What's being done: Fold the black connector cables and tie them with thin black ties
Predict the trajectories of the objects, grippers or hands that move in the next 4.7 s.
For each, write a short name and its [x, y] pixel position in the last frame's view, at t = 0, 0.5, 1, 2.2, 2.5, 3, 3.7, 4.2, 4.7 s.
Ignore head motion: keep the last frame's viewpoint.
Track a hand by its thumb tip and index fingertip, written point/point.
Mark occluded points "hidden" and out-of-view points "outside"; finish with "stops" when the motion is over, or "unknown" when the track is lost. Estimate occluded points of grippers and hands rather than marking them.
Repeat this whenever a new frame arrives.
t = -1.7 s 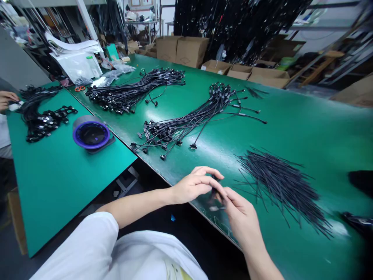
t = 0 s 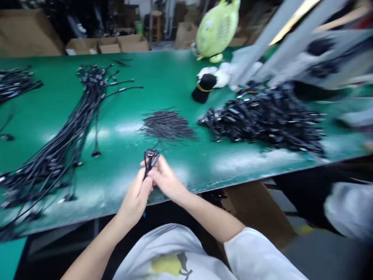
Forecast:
black connector cable: hidden hidden hidden [44, 111] [52, 99] [73, 109] [63, 69] [108, 84] [92, 139]
left hand: [153, 176]/[158, 177] [128, 182]/[133, 174] [57, 154]/[58, 154] outside [43, 131]/[39, 114] [87, 130]/[91, 130] outside [22, 177]/[22, 183] [54, 188]/[44, 194]
right hand: [151, 169]/[147, 163] [268, 82]/[263, 100] unknown

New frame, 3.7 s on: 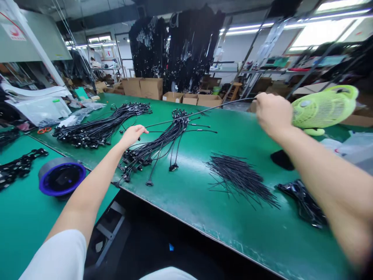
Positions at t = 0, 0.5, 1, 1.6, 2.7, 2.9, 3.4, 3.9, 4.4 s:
black connector cable: [195, 114] [228, 130] [202, 153] [176, 168] [196, 188] [195, 188] [198, 194] [207, 207] [207, 206]
left hand: [147, 127]/[148, 131] [159, 155]/[153, 158] [174, 168]/[164, 169] [155, 162]/[163, 163] [190, 185]/[192, 196] [184, 180]/[187, 196] [192, 194]/[196, 200] [207, 216]/[208, 224] [209, 212]/[206, 220]
right hand: [252, 106]/[252, 105] [311, 129]/[305, 127] unknown

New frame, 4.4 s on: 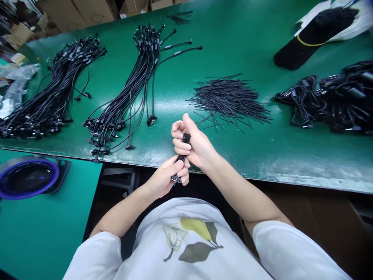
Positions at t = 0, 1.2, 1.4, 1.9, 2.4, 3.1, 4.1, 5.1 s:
black connector cable: [182, 156] [151, 137] [146, 133] [181, 175] [191, 162] [179, 140] [175, 136] [187, 149]
thin black twist tie: hidden hidden hidden hidden hidden [232, 115] [182, 148] hidden
left hand: [186, 160]/[186, 166] [150, 137]/[158, 141] [153, 137]/[158, 143] [176, 177]/[172, 183] [187, 159]/[183, 172] [178, 143]/[180, 153] [171, 140]/[179, 135] [178, 158]/[180, 145]
right hand: [184, 110]/[176, 130] [162, 152]/[161, 149] [166, 156]/[166, 154] [184, 177]/[188, 178] [196, 158]/[199, 157] [239, 113]/[239, 116] [187, 154]/[184, 152] [182, 163]/[183, 160]

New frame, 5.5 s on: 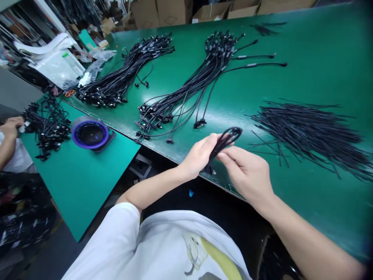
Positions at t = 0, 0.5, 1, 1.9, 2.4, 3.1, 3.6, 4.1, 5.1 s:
black connector cable: [220, 145] [213, 175] [227, 152] hidden hidden hidden hidden hidden hidden
black connector cable: hidden hidden hidden hidden hidden [195, 76] [195, 84] [197, 92] [216, 146]
left hand: [216, 135]/[236, 141] [219, 150]/[234, 177] [226, 162]/[235, 157] [230, 157]/[234, 147] [190, 132]/[191, 126] [173, 87]/[171, 90] [158, 121]/[156, 129] [178, 121]/[182, 126] [214, 153]/[218, 159]
right hand: [222, 152]/[221, 160] [223, 163]/[221, 172] [227, 158]/[228, 172] unknown

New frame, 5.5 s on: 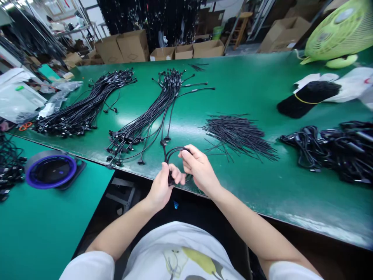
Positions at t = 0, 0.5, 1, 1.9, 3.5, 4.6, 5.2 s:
black connector cable: [177, 161] [194, 181] [186, 173] [202, 185] [183, 186] [182, 175] [189, 162]
left hand: [165, 158]/[174, 175] [193, 193]/[191, 203] [186, 174]/[186, 189] [202, 188]/[195, 196] [188, 185]/[185, 187] [171, 157]/[187, 178] [179, 169]/[194, 185]
right hand: [183, 149]/[182, 156] [204, 152]/[185, 165] unknown

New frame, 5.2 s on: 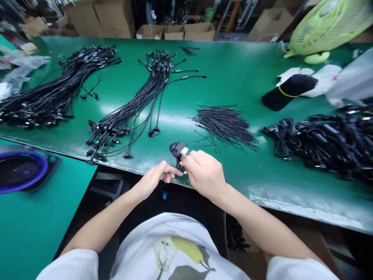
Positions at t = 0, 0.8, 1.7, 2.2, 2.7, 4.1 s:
black connector cable: [179, 156] [178, 167] outside hidden hidden hidden
black connector cable: hidden hidden hidden hidden [138, 132] [141, 123]
left hand: [169, 164]/[184, 178] [181, 155]/[184, 160] [191, 162]/[197, 151] [125, 147]/[128, 140] [98, 163]/[100, 156] [111, 158]/[123, 152]
right hand: [183, 160]/[184, 167] [184, 170]/[185, 156] [372, 136]/[361, 132] unknown

